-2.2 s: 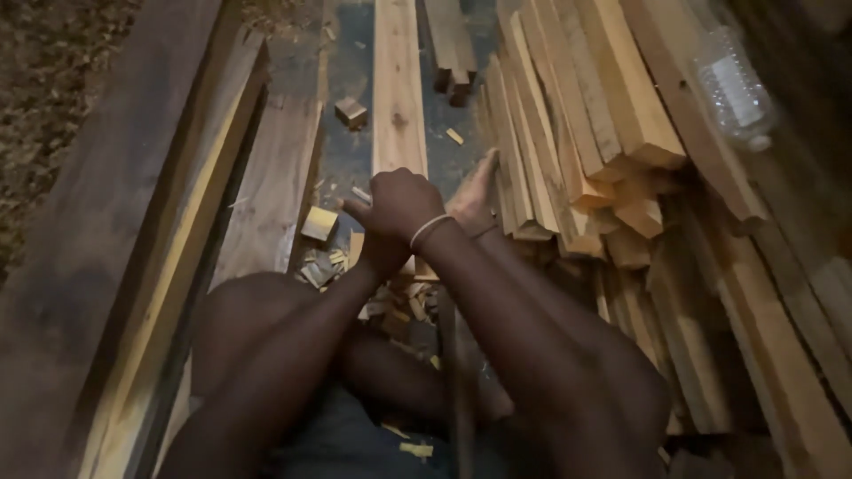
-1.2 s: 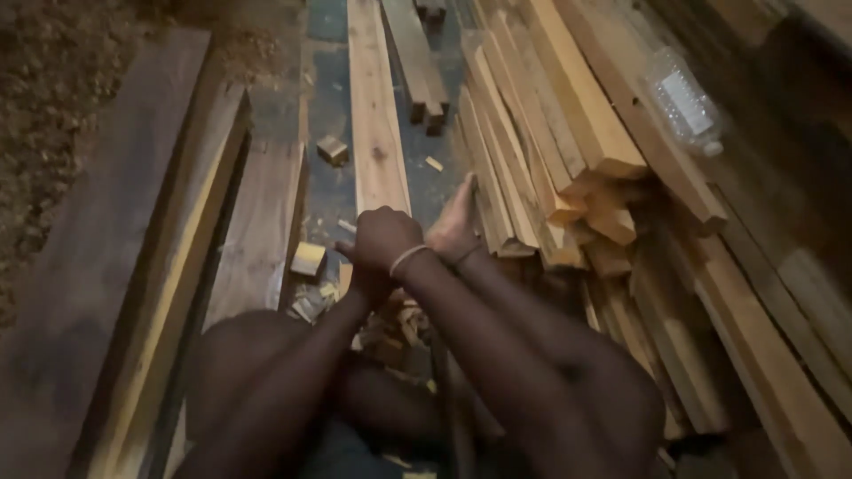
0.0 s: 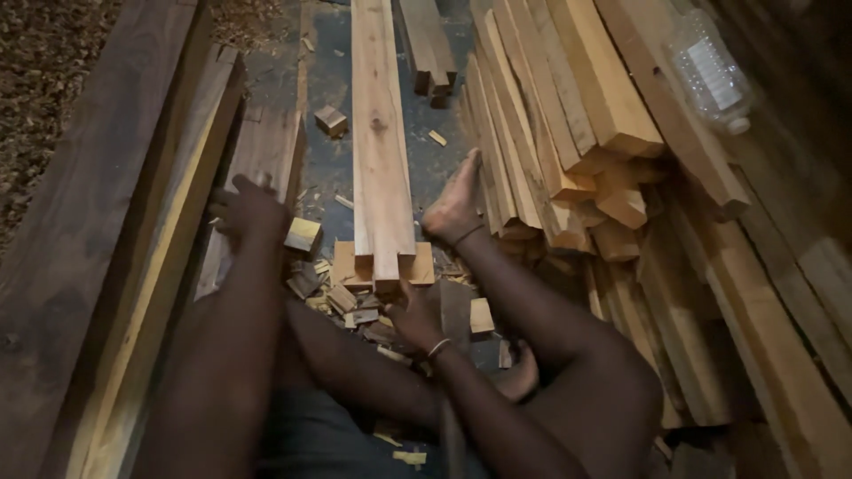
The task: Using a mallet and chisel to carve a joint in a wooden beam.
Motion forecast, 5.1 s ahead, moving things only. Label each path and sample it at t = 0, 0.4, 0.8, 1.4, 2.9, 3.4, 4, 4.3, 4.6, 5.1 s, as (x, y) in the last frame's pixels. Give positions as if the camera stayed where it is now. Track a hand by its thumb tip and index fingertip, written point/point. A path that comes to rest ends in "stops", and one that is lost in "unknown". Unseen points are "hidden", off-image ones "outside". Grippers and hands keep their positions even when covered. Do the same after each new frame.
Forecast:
wide chisel with wooden handle: (256, 200) (245, 226) (245, 226) (245, 226) (245, 226) (282, 236) (333, 250) (396, 324) (392, 316) (414, 311)
dark wooden mallet: (454, 333) (454, 333) (454, 333) (454, 333) (454, 333) (445, 349) (459, 330) (460, 291) (436, 286) (430, 300)
left hand: (280, 203)/(237, 177) (373, 224)/(355, 206) (375, 199)/(355, 201) (380, 197)/(350, 164) (391, 205)/(375, 201) (272, 167)/(229, 147) (386, 304)/(406, 269) (418, 383)/(427, 372) (422, 388)/(447, 363) (410, 366)/(415, 311)
right hand: (388, 305)/(394, 273) (387, 294)/(399, 261) (389, 303)/(393, 279) (406, 296)/(405, 294) (405, 305)/(420, 271) (424, 345)/(446, 295) (447, 341)/(467, 289) (445, 298)/(466, 258) (443, 334)/(441, 320) (425, 361)/(429, 340)

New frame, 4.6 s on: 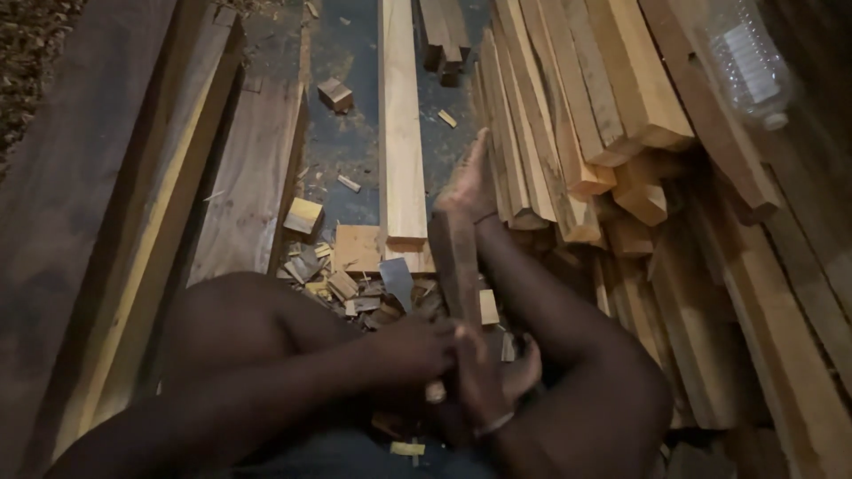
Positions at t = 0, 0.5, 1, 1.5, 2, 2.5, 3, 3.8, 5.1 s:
wide chisel with wooden handle: (407, 311) (428, 307) (415, 298) (402, 291) (398, 275) (415, 286) (399, 273) (414, 273) (358, 222)
left hand: (433, 385)/(459, 361) (421, 362)/(429, 307) (414, 346)/(417, 305) (409, 353)/(415, 299) (401, 319)/(406, 292) (409, 334)/(423, 291) (394, 315)/(407, 278) (416, 282)/(405, 250) (369, 208)/(358, 211)
right hand: (454, 331)/(452, 317) (436, 358)/(438, 336) (425, 356)/(428, 324) (415, 349)/(416, 323) (406, 344)/(410, 317) (425, 344)/(429, 317) (396, 338)/(408, 311) (415, 337)/(430, 302) (423, 242)/(423, 223)

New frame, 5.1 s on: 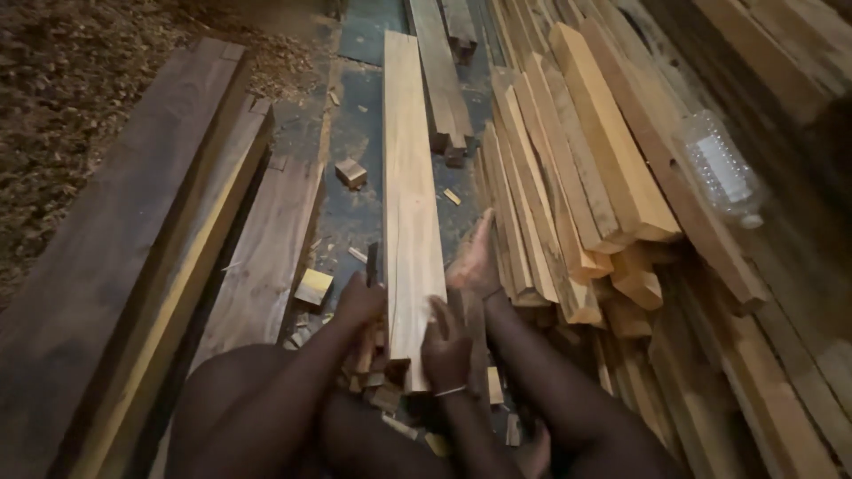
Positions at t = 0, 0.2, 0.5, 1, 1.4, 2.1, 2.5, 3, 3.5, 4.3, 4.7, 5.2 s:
light wooden beam with tenon: (411, 200) (406, 196) (390, 184) stops
wide chisel with wooden handle: (370, 293) (362, 280) (350, 275) (401, 295) (421, 294) (396, 278) (400, 266) (404, 277) hidden hidden hidden (416, 295)
left hand: (381, 280)/(370, 282) (373, 268)/(359, 266) (361, 265)/(362, 265) (413, 316)/(408, 293) (425, 295)/(413, 289) (405, 275)/(391, 265) (422, 288)/(411, 271) (430, 291)/(428, 271) (410, 307)/(423, 282) (409, 307)/(428, 284) (414, 321)/(424, 290) (438, 311)/(441, 294)
right hand: (432, 317)/(434, 298) (435, 302)/(430, 285) (426, 301)/(425, 286) (418, 305)/(422, 285) (437, 269)/(437, 266) (421, 223)/(411, 234) (436, 327)/(437, 310) (457, 338)/(451, 331) (332, 236)/(360, 226) (324, 236)/(351, 245) (346, 235)/(361, 262) (374, 242)/(390, 258)

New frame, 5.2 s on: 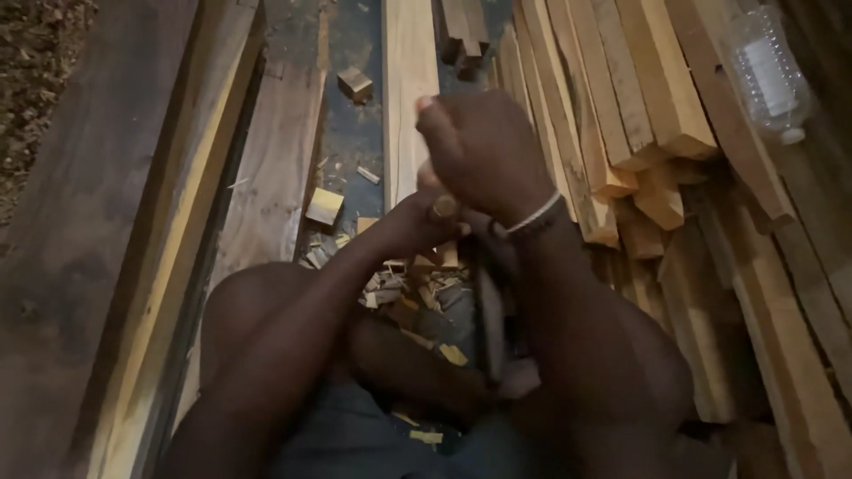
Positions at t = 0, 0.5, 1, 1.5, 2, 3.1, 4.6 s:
wide chisel with wooden handle: (441, 212) (429, 201) hidden hidden hidden (420, 205) (404, 201)
left hand: (465, 229)/(467, 212) (458, 222)/(464, 210) (447, 248)/(459, 223) (431, 255)/(446, 234) (431, 260)/(446, 236) (452, 218)/(448, 210) (435, 208)/(435, 208)
right hand: (403, 149)/(417, 169) (439, 137)/(444, 151) (370, 184)/(392, 201) (375, 192)/(400, 203) (373, 201)/(401, 210) (431, 159)/(423, 139) (413, 158)/(415, 147)

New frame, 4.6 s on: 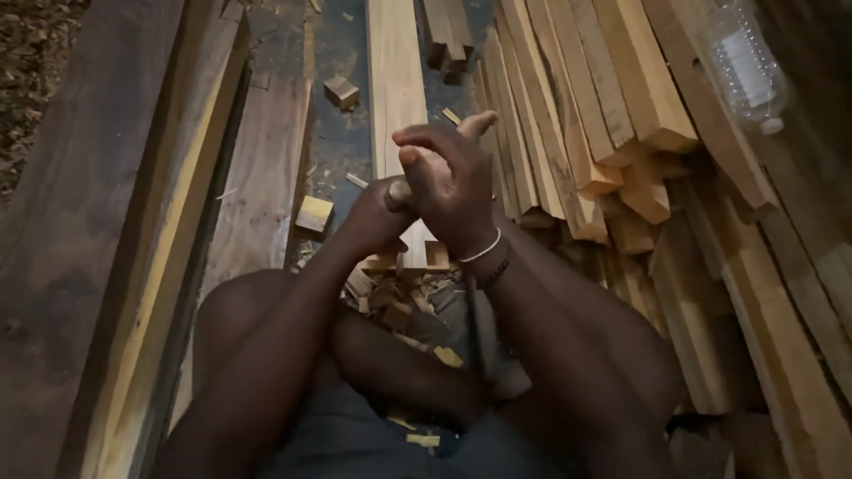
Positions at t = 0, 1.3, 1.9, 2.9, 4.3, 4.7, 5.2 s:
wide chisel with wooden handle: (397, 197) (407, 193) (394, 163) (277, 181) (248, 219) stops
dark wooden mallet: (482, 326) (494, 302) (492, 298) (479, 333) (464, 365) (456, 342) (456, 342)
left hand: (427, 203)/(428, 203) (419, 205)/(399, 205) (404, 178)/(383, 167) (302, 179)/(270, 140) (416, 299)/(421, 305) (379, 184)/(355, 174) (387, 173)/(383, 187)
right hand: (400, 150)/(403, 140) (472, 330)/(487, 317) (472, 350)/(479, 316) (500, 108)/(446, 138) (517, 138)/(469, 134) (450, 243)/(456, 227) (420, 214)/(428, 188)

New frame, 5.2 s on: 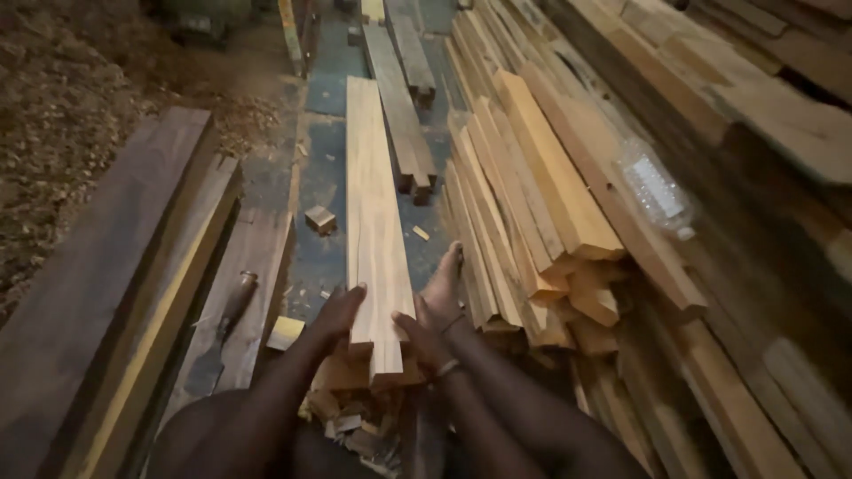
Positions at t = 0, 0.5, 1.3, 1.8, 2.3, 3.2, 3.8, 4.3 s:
light wooden beam with tenon: (375, 224) (408, 262) (527, 43) outside (537, 52) (529, 52) (416, 110) (382, 249)
left hand: (364, 285)/(363, 296) (379, 272)/(392, 278) unknown
right hand: (395, 318)/(403, 293) (475, 204)/(460, 203) (523, 295)/(507, 266) (477, 300)/(474, 268) outside (476, 198)/(473, 200) (439, 206)/(430, 202) (414, 249)/(407, 250)

